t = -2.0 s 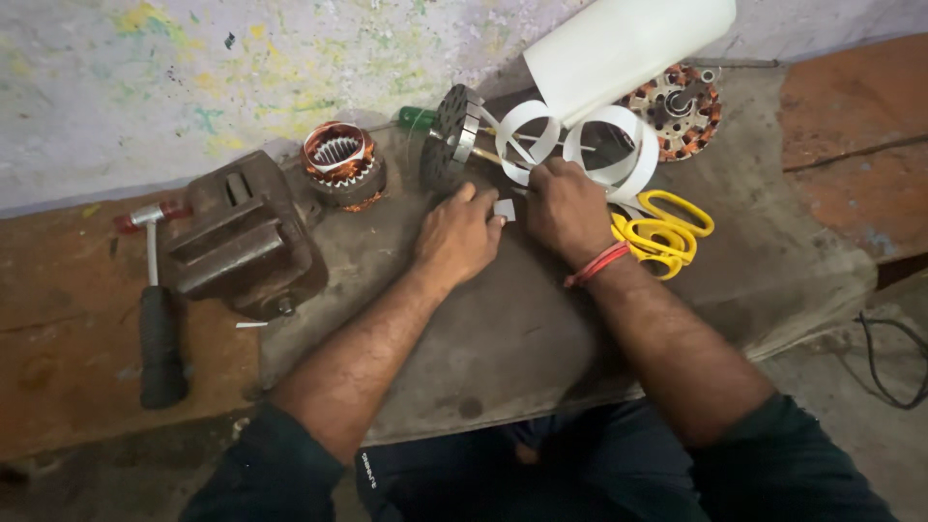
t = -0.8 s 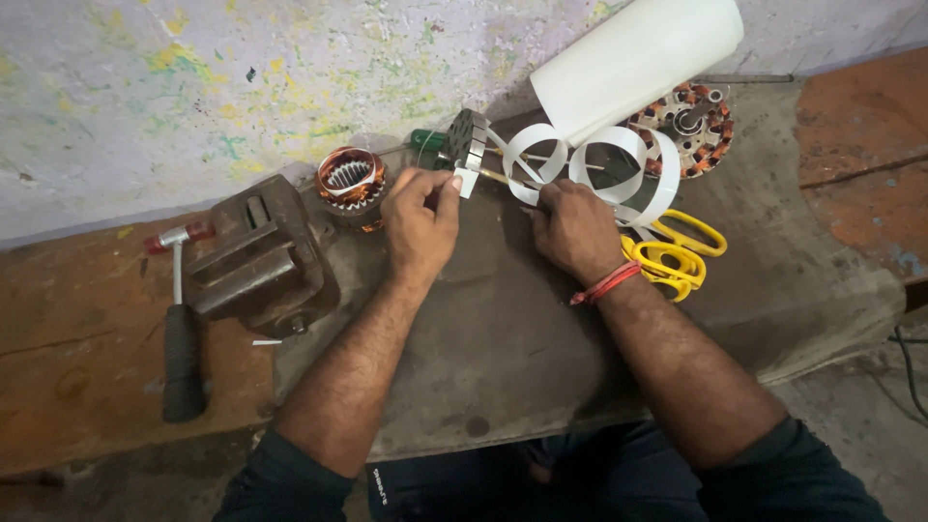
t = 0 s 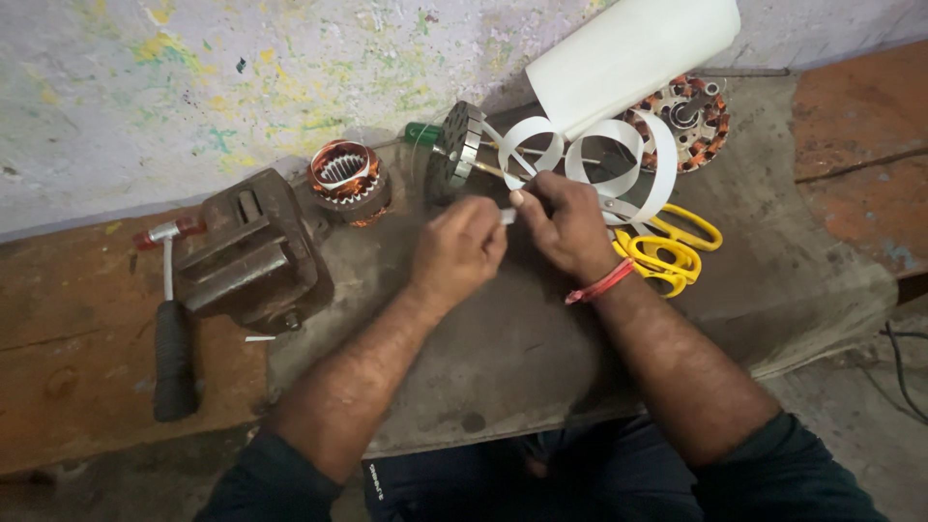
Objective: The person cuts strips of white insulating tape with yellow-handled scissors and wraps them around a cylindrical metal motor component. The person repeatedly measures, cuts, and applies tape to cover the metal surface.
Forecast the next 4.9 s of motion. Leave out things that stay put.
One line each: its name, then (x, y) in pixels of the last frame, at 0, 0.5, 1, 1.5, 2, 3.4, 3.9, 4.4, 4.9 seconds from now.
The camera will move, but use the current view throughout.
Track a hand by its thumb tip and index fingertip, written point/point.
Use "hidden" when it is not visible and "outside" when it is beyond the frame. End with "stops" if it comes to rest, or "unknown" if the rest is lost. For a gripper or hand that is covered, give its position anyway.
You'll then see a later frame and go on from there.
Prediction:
small white insulation paper piece: (508, 216) (502, 224) (505, 234) (505, 238) (505, 240) (506, 242) (504, 242) (508, 244) (511, 227)
yellow-handled scissors: (632, 254) (632, 254) (632, 254) (632, 254) (632, 254) (632, 254) (632, 254) (656, 256) (648, 244)
left hand: (500, 223)/(492, 219) (489, 219)/(489, 203) (497, 230)/(492, 227) (497, 232)/(491, 224) (494, 234)/(494, 232) (486, 242)/(494, 241) (487, 249)/(499, 237) (502, 246)/(497, 242) (518, 235)/(495, 222)
right hand: (518, 196)/(529, 197) (521, 225)/(525, 212) (516, 227)/(507, 217) (517, 234)/(521, 225) (517, 233)/(517, 231) (535, 250)/(517, 237) (538, 260)/(517, 241) (576, 228)/(566, 214) (550, 229)/(549, 219)

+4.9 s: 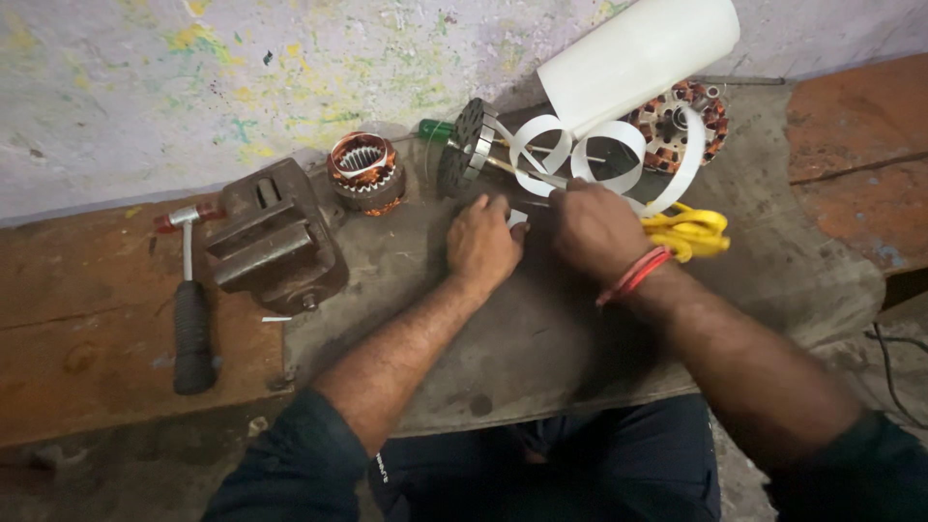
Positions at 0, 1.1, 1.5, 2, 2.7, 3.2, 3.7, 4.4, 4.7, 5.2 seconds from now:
yellow-handled scissors: (648, 229) (623, 212) (624, 216) (622, 217) (625, 229) (628, 221) stops
left hand: (524, 226)/(502, 213) (510, 236)/(506, 230) (511, 237)/(504, 231) (513, 238)/(504, 231) (517, 227)/(500, 219) (497, 231)/(509, 188) (495, 237)/(505, 186) (494, 235)/(508, 191) (505, 223)/(510, 191) (508, 219)/(517, 184)
right hand: (555, 218)/(555, 210) (528, 217)/(525, 203) (532, 213)/(538, 207) (528, 219)/(535, 208) (539, 214)/(546, 204) (541, 230)/(527, 214) (540, 239)/(522, 220) (542, 254)/(528, 234) (548, 254)/(530, 232) (535, 232)/(546, 219)

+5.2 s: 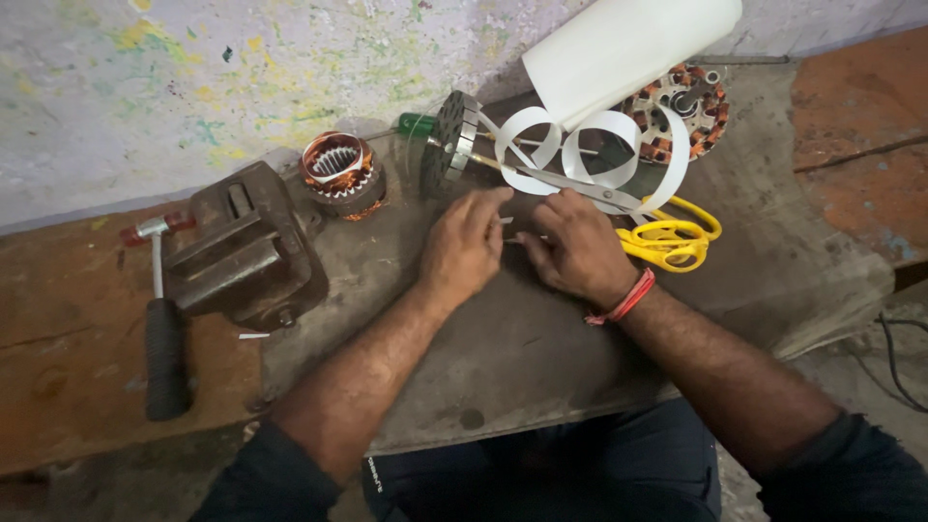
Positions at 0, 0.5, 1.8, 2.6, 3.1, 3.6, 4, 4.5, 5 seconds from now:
small white insulation paper piece: (508, 220) (520, 234) (519, 238) (517, 235) (521, 228) (484, 120) (492, 140) (475, 148) (476, 168)
left hand: (497, 223)/(506, 186) (474, 215)/(479, 168) (235, 455)/(142, 460) unknown
right hand: (526, 239)/(537, 225) (535, 242)/(544, 234) (530, 246)/(548, 239) (530, 242)/(546, 235) (526, 232)/(535, 220) (502, 108)/(497, 107) (505, 127)/(500, 130) (486, 154)/(487, 145) (483, 162)/(488, 160)

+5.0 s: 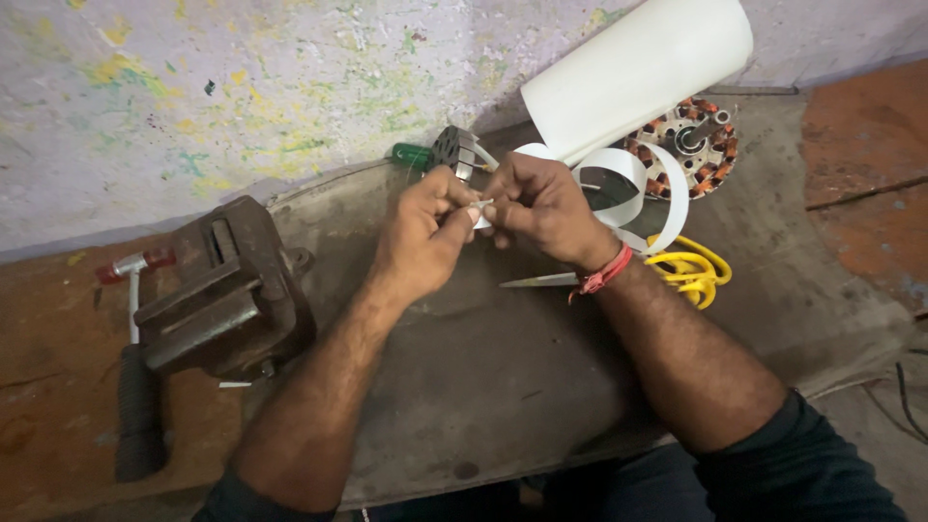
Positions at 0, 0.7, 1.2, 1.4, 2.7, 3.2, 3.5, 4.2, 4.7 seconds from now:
small white insulation paper piece: (481, 215) (467, 208) (470, 205) (496, 177) (451, 190) (448, 183) hidden hidden hidden
slotted steel stator core with shaft: (455, 157) (455, 157) (455, 157) (456, 175) (440, 178) (444, 179) stops
left hand: (474, 209)/(472, 209) (455, 202)/(450, 199) (459, 203)/(460, 195) (471, 215)/(444, 179) (422, 159)/(427, 144) (422, 149)/(434, 137) (428, 153)/(435, 140) stops
right hand: (488, 209)/(494, 206) (475, 227)/(466, 194) (479, 217)/(480, 190) (496, 191)/(506, 172) (450, 206)/(467, 186) (449, 185)/(460, 179) (451, 186)/(462, 181) (447, 189)/(457, 188) (448, 196)/(461, 184)

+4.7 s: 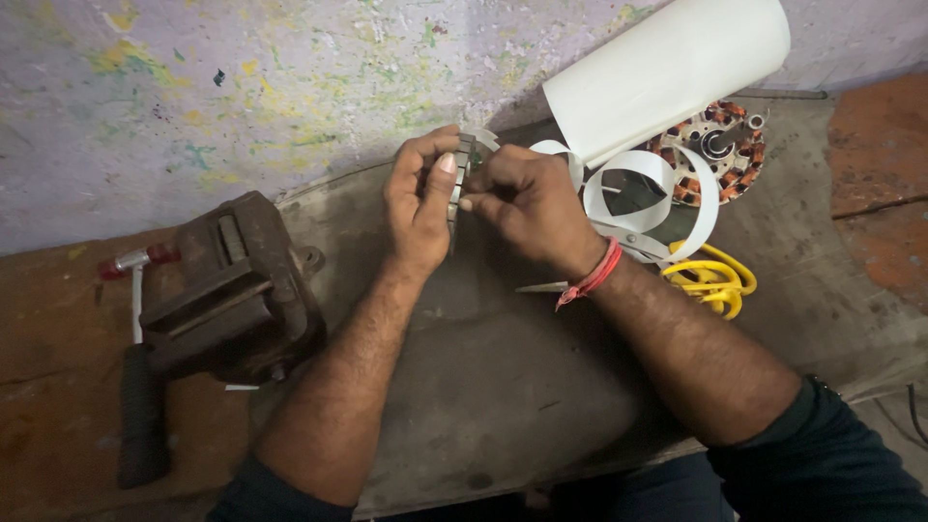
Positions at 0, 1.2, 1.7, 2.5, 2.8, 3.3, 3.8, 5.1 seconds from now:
slotted steel stator core with shaft: (460, 181) (457, 181) (458, 181) (459, 181) (455, 183) (455, 182) (458, 183) (499, 207)
left hand: (448, 161)/(454, 146) (443, 158)/(451, 143) (444, 160)/(451, 145) (445, 160)/(451, 144) (441, 158)/(449, 143) (440, 159)/(448, 143) (444, 160)/(452, 145) (470, 212)/(472, 203)
right hand: (465, 201)/(479, 189) (475, 208)/(480, 196) (479, 208)/(474, 197) (472, 210)/(475, 200) (478, 205)/(481, 188) (472, 202)/(481, 186) (470, 202)/(485, 188) (515, 221)/(511, 165)

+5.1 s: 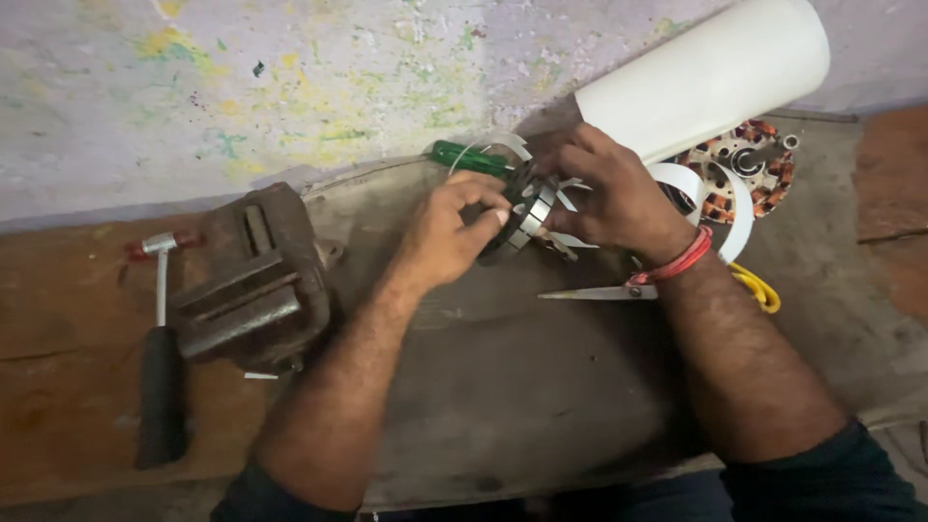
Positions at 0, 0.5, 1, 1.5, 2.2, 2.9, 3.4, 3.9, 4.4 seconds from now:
slotted steel stator core with shaft: (528, 212) (524, 216) (527, 214) (525, 216) (525, 217) (531, 212) (479, 176) stops
left hand: (499, 215)/(500, 207) (515, 211)/(508, 212) (513, 217)/(507, 216) (495, 217)/(504, 205) (489, 227)/(510, 212) (513, 237)/(516, 211) (467, 186)/(456, 160) (473, 185)/(463, 159) (478, 188)/(469, 161)
right hand: (544, 227)/(545, 172) (538, 230)/(539, 175) (537, 229)/(539, 178) (540, 230)/(540, 175) (538, 226)/(537, 174) (545, 225)/(541, 173) (524, 201)/(511, 158) (502, 221)/(488, 178) (510, 224)/(496, 178)

